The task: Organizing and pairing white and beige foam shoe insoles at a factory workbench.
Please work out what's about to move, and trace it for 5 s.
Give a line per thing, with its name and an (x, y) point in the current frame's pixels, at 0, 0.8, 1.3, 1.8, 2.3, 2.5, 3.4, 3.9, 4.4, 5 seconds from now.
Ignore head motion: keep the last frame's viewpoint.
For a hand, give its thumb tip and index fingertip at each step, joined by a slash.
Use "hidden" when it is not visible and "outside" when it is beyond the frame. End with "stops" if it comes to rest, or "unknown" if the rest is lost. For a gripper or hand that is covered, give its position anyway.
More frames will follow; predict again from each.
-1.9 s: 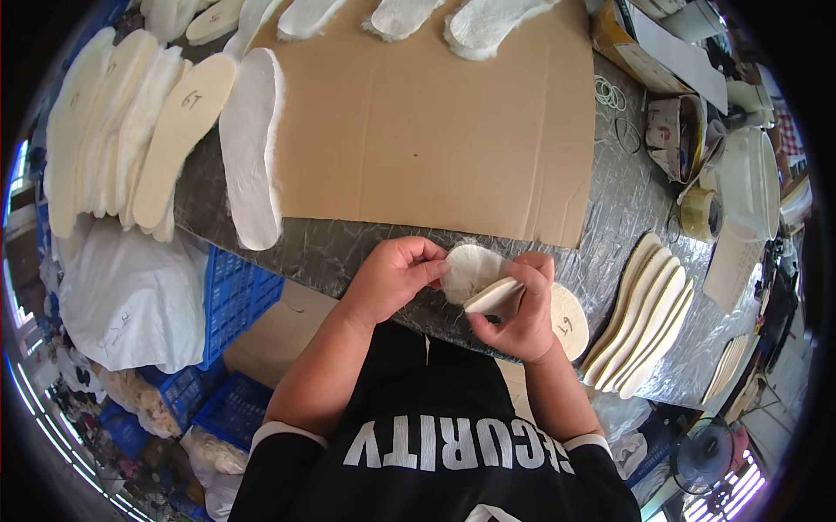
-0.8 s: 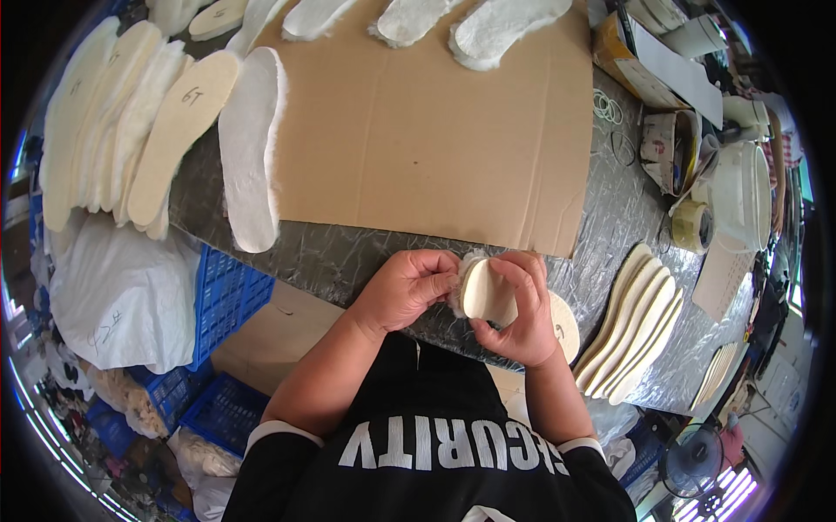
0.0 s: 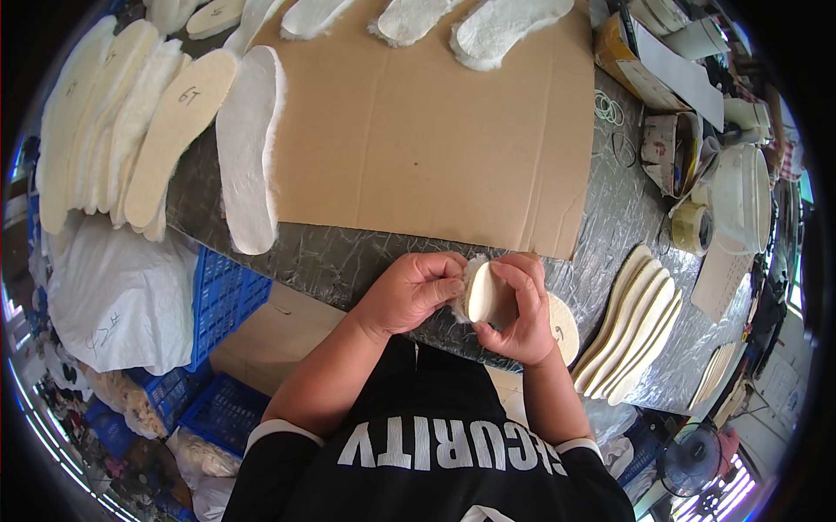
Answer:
beige foam insole with white fleece layer: (494, 294) (493, 308) (493, 312) (487, 307) (479, 305) (485, 309) (499, 315) (540, 366) (535, 423) (561, 438)
left hand: (458, 285)/(462, 294) (459, 292)/(458, 300) (471, 296)/(464, 309) (463, 303)/(455, 310) (433, 322)/(427, 305) (447, 323)/(442, 289) (474, 343)/(471, 293) (522, 372)/(529, 304) (522, 414)/(535, 404) (553, 456)/(585, 429)
right hand: (468, 321)/(494, 266) (463, 327)/(504, 297) (460, 332)/(502, 305) (454, 327)/(489, 296) (482, 328)/(508, 288) (482, 331)/(502, 305) (492, 340)/(508, 324) (532, 310)/(519, 300) (518, 384)/(497, 376) (524, 405)/(508, 398)

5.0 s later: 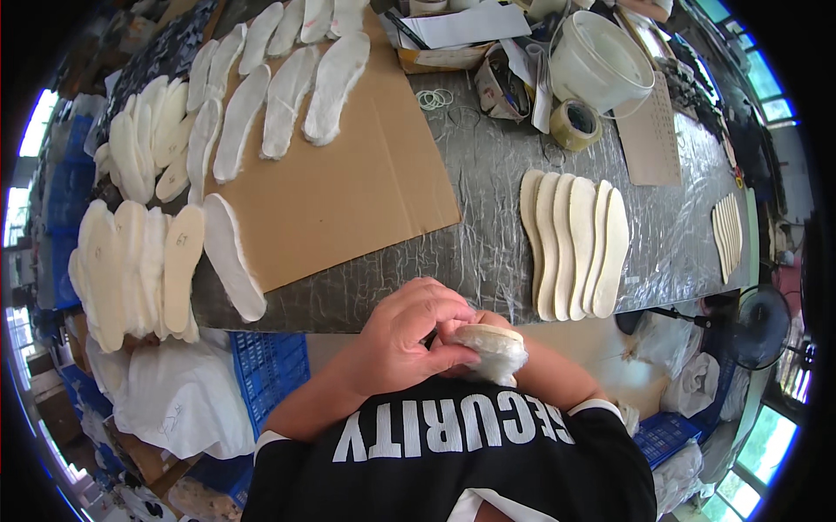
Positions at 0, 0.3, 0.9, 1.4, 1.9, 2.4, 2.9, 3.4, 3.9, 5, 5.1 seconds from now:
beige foam insole with white fleece layer: (492, 350) (507, 346) (493, 337) (495, 337) (485, 342) (469, 341) (469, 332) (468, 325) (427, 291) (404, 304) (404, 303)
left hand: (475, 362)/(466, 321) (496, 365)/(488, 328) (478, 329)/(473, 321) (481, 323)/(469, 323) (470, 329)/(475, 320) (455, 319)/(459, 315) (447, 321)/(446, 308) (447, 301)/(441, 298) (426, 297)/(434, 271) (367, 286)/(373, 270) (366, 286)/(371, 272)
right hand: (460, 341)/(443, 340) (463, 329)/(439, 328) (518, 307)/(459, 289) (510, 319)/(478, 297) (496, 310)/(473, 299) (470, 307)/(463, 301) (481, 304)/(474, 305) (488, 305)/(470, 294) (413, 306)/(417, 278) (425, 328)/(403, 298) (425, 328)/(405, 298)

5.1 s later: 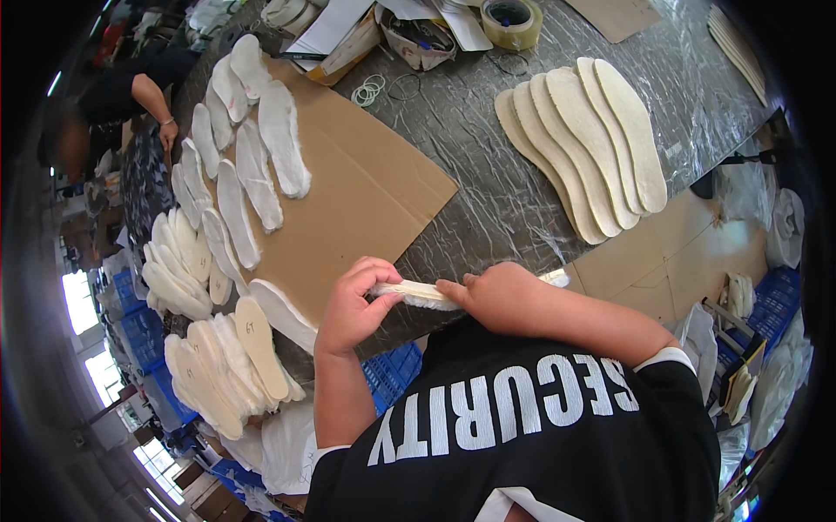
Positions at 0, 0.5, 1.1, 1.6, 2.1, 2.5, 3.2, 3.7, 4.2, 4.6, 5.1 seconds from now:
beige foam insole with white fleece layer: (441, 295) (458, 271) (443, 265) (437, 250) (457, 234) (469, 242) (450, 262) (456, 273) (454, 265) (448, 265) (443, 249)
left hand: (397, 298)/(394, 284) (396, 286)/(394, 278) (406, 291)/(404, 279) (415, 252)/(417, 248) (437, 235)/(438, 234) (456, 235)/(455, 235) (419, 232)/(454, 233) (438, 228)/(468, 237) (414, 215)/(449, 206) (403, 214)/(439, 203) (382, 216)/(416, 200)
right hand: (473, 308)/(445, 286) (472, 292)/(451, 264) (472, 294)/(440, 244) (434, 294)/(445, 215) (449, 250)/(475, 205) (468, 225)/(471, 192) (448, 251)/(456, 251) (452, 248)/(465, 247) (452, 279)/(465, 273) (451, 284)/(461, 273) (461, 259)/(446, 239)

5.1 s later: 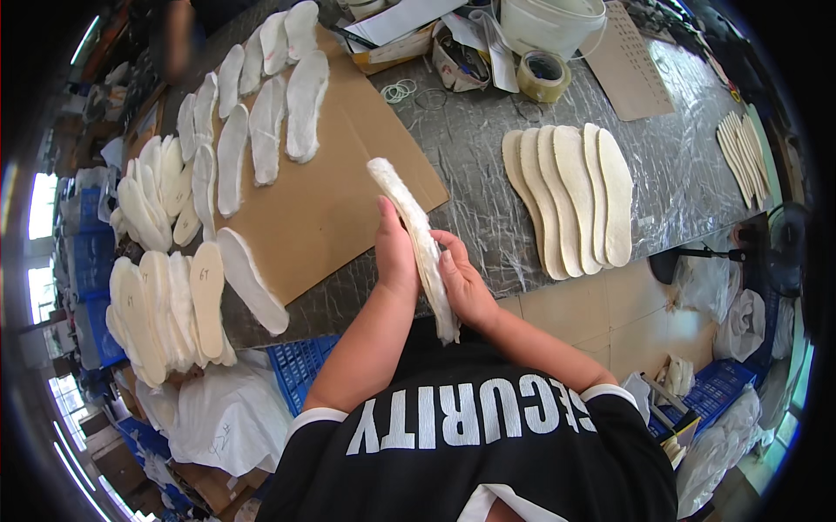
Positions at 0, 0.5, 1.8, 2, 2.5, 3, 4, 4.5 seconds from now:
beige foam insole with white fleece layer: (421, 248) (428, 242) (452, 288) (442, 225) (465, 302) (472, 327) (469, 308) (463, 296)
left hand: (376, 200)/(409, 199) (391, 206)/(426, 211) (452, 256)/(452, 254) (426, 225)/(432, 229) (451, 300)/(463, 292) (466, 314)/(466, 297) (457, 278)/(456, 268) (461, 281)/(454, 276)
right hand: (436, 260)/(426, 240) (466, 234)/(421, 228) (473, 223)/(468, 215) (441, 238)/(427, 189) (450, 337)/(431, 259) (475, 315)/(432, 309) (459, 320)/(429, 286) (461, 309)/(435, 280)

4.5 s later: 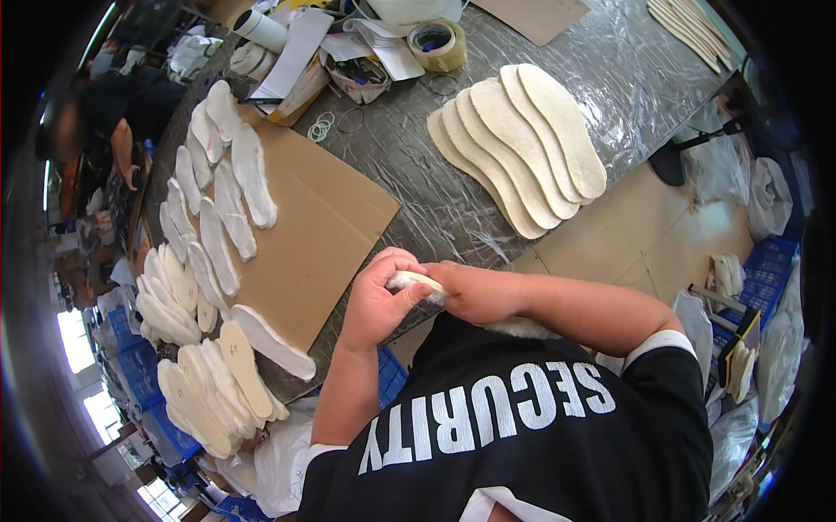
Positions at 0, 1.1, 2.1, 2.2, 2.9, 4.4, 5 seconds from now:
beige foam insole with white fleece layer: (438, 292) (440, 259) (433, 225) (426, 227) (423, 257) (398, 260) (285, 324)
left hand: (425, 281)/(418, 278) (417, 307)/(406, 293) (364, 254)/(341, 233) (360, 240)/(355, 219) (423, 222)/(425, 227) (434, 264)/(425, 268) (330, 326)/(335, 319)
right hand: (442, 305)/(411, 285) (449, 277)/(434, 245) (417, 247)/(407, 220) (412, 250)/(403, 225) (441, 229)/(433, 221) (437, 240)/(435, 223) (407, 228)/(394, 222)

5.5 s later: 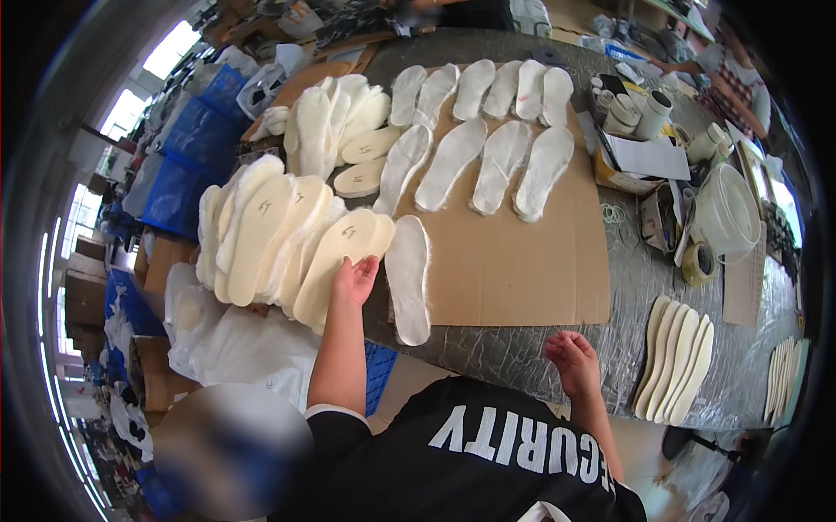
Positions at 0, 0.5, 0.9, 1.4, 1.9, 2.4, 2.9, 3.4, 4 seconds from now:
white fleece insole: (408, 279) (413, 278) (545, 345) (599, 377) (619, 388) (597, 376) (665, 390) (665, 390) (645, 388)
beige foam insole marked 6T: (695, 372) (695, 372) (695, 372) (695, 372) (695, 372) (695, 372) (688, 369) (704, 380) (615, 373)
left hand: (339, 257)/(359, 256) (405, 282)/(402, 284) (509, 342)/(523, 326) (522, 349)/(527, 342) (520, 352)/(526, 337) (502, 362)/(517, 328) (628, 428)/(649, 412) (690, 346)/(686, 365) (581, 413)/(588, 350)
right hand: (566, 340)/(561, 336) (566, 353)/(563, 352) (578, 354)/(574, 345) (604, 379)/(634, 373) (608, 380)/(619, 368) (665, 402)/(679, 403) (676, 399)/(673, 401) (699, 402)/(700, 397) (599, 403)/(612, 389)

